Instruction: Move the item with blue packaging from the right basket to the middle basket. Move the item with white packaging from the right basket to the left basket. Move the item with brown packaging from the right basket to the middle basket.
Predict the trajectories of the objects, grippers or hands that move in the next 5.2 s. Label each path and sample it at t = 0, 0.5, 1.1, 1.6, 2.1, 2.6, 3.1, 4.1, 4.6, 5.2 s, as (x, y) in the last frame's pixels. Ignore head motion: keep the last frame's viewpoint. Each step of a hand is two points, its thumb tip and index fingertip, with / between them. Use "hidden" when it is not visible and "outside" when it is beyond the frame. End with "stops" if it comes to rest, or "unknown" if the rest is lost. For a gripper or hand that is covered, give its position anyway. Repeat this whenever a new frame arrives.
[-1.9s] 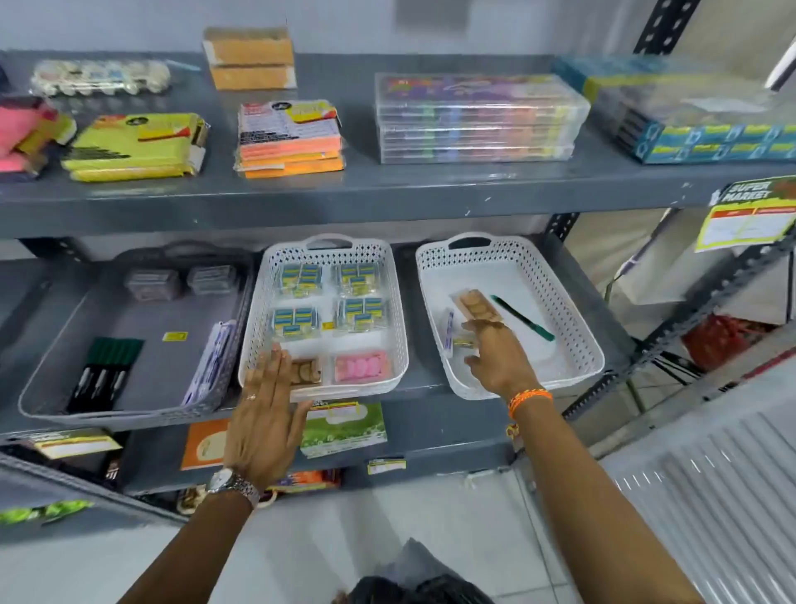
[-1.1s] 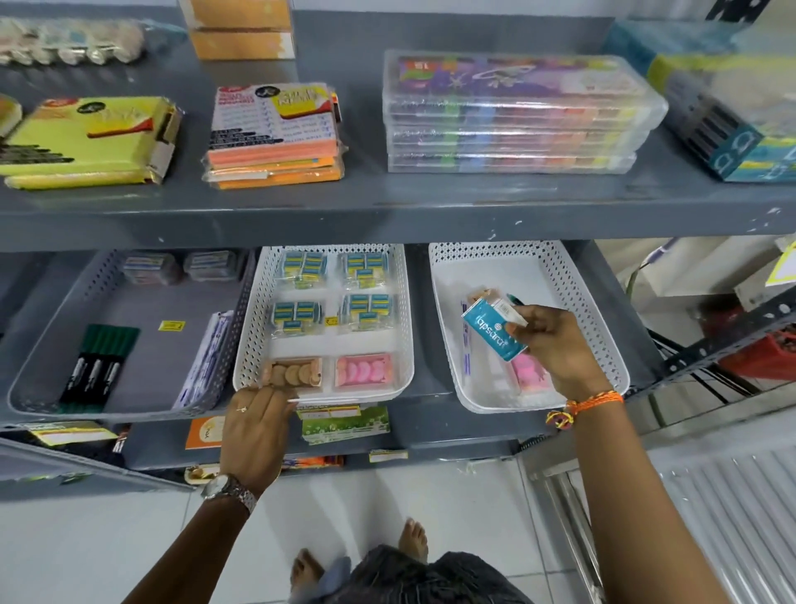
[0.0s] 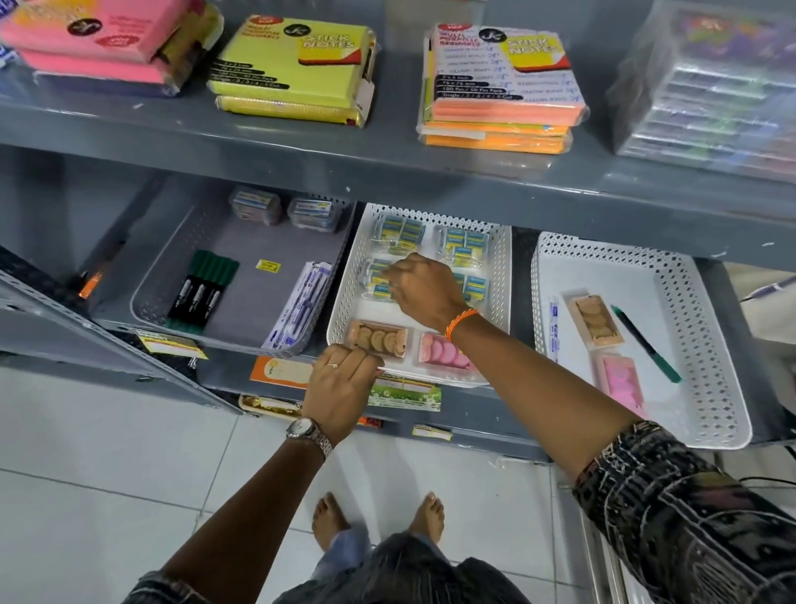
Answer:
slim white pen packet: (555, 331) (555, 331) (555, 331) (575, 326) (444, 282) (275, 291) (267, 314) (280, 301) stops
brown eraser pack: (595, 320) (595, 320) (595, 320) (595, 320) (595, 320) (595, 320) (595, 320) (579, 301) (589, 312) (505, 278)
left hand: (368, 368)/(373, 368) (367, 373)/(373, 368) (368, 364)/(370, 367) (366, 364)/(371, 366) (281, 351)/(279, 331) (205, 335)/(209, 339) (204, 339)/(214, 340) (290, 346)/(291, 337) stops
right hand: (401, 285)/(391, 280) (518, 276)/(511, 264) (559, 349)/(561, 343) (575, 320)/(577, 318) (449, 282)/(454, 265) (285, 287)/(290, 277) (286, 298)/(291, 281) (565, 303)/(582, 300) (589, 332)/(605, 333) (489, 313)/(506, 282)

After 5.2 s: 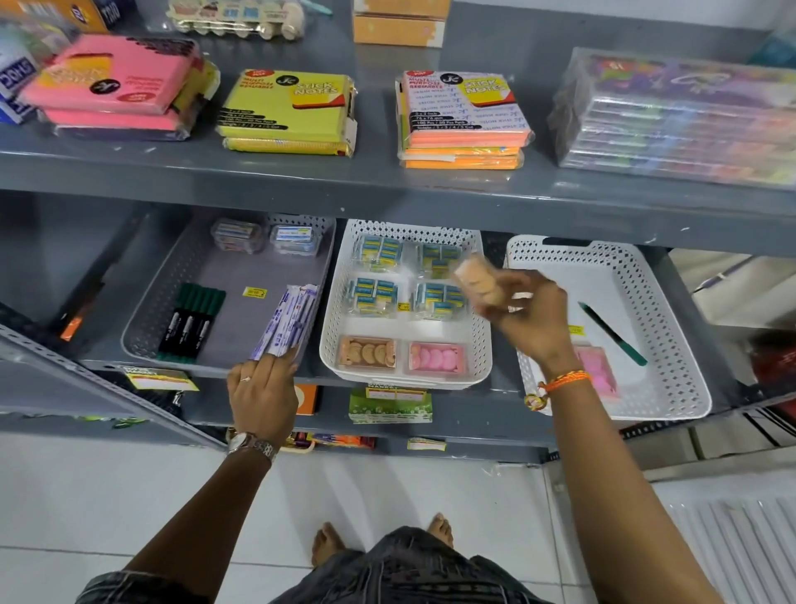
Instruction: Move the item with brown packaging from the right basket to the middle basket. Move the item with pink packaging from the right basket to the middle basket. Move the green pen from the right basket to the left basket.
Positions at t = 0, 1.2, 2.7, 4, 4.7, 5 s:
brown eraser pack: (480, 283) (366, 347) stops
pink eraser pack: (596, 371) hidden (429, 349) (440, 348) stops
green pen: (612, 334) (612, 334) (612, 334) (604, 324) (602, 313) (537, 285)
right hand: (470, 316)/(482, 287) (558, 346)/(586, 338) (431, 369)/(432, 337) (619, 354)/(628, 345) (594, 305)/(600, 295) (517, 259)/(540, 240)

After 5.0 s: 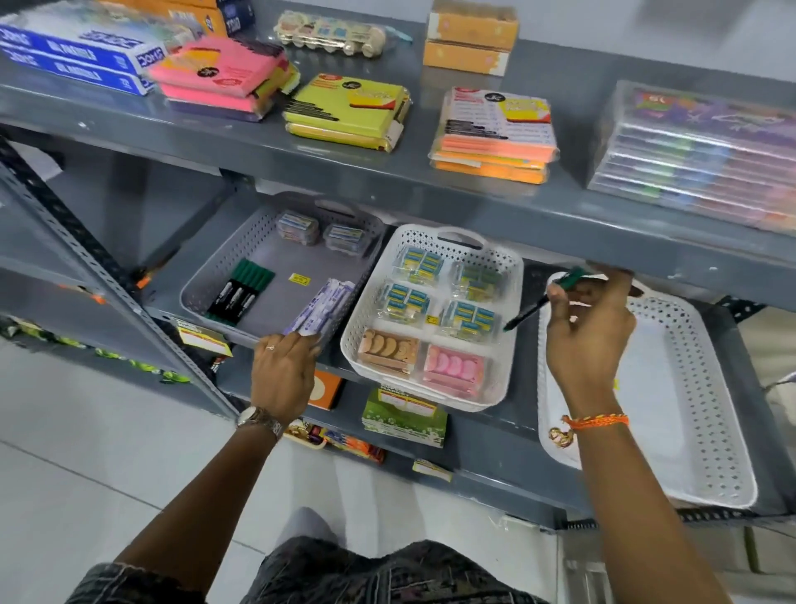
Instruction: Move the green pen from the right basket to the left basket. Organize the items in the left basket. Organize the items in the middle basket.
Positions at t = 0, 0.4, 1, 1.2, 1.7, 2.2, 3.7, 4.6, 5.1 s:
slim white pen packet: (308, 309) (308, 309) (308, 309) (308, 309) (308, 309) (308, 309) (282, 301) (296, 282) (296, 282)
brown eraser pack: (388, 349) (388, 349) (388, 349) (388, 349) (388, 349) (388, 349) (388, 349) (406, 354) (405, 355)
green pen: (544, 299) (306, 276) (250, 294) (253, 294) (253, 300) stops
left hand: (310, 348)/(312, 339) (238, 331)/(236, 322) (218, 324)/(225, 327) (213, 311)/(224, 314) (274, 293)/(276, 262) (273, 290)/(272, 266) (298, 317)/(298, 295) (382, 365)/(397, 346) (382, 360)/(393, 348)
right hand: (546, 286)/(573, 270) (325, 263)/(336, 251) (271, 285)/(273, 276) (276, 282)/(283, 273) (310, 288)/(332, 274) (317, 286)/(326, 274) (344, 263)/(330, 254) (419, 374)/(432, 355) (439, 388)/(443, 361)

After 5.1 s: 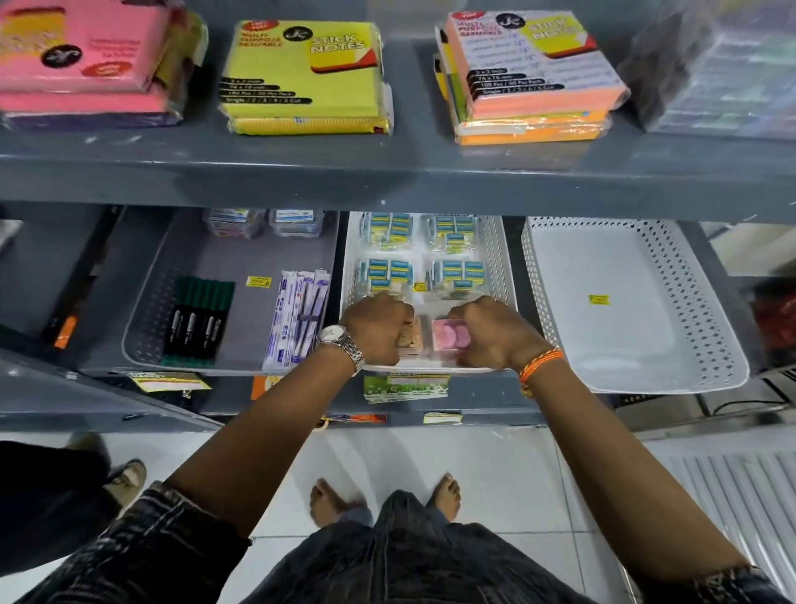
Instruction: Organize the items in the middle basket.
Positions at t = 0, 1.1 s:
brown eraser pack: (408, 335) (386, 335)
left hand: (388, 350)/(396, 335) (376, 306)/(381, 276)
right hand: (455, 361)/(449, 330) (466, 309)/(451, 271)

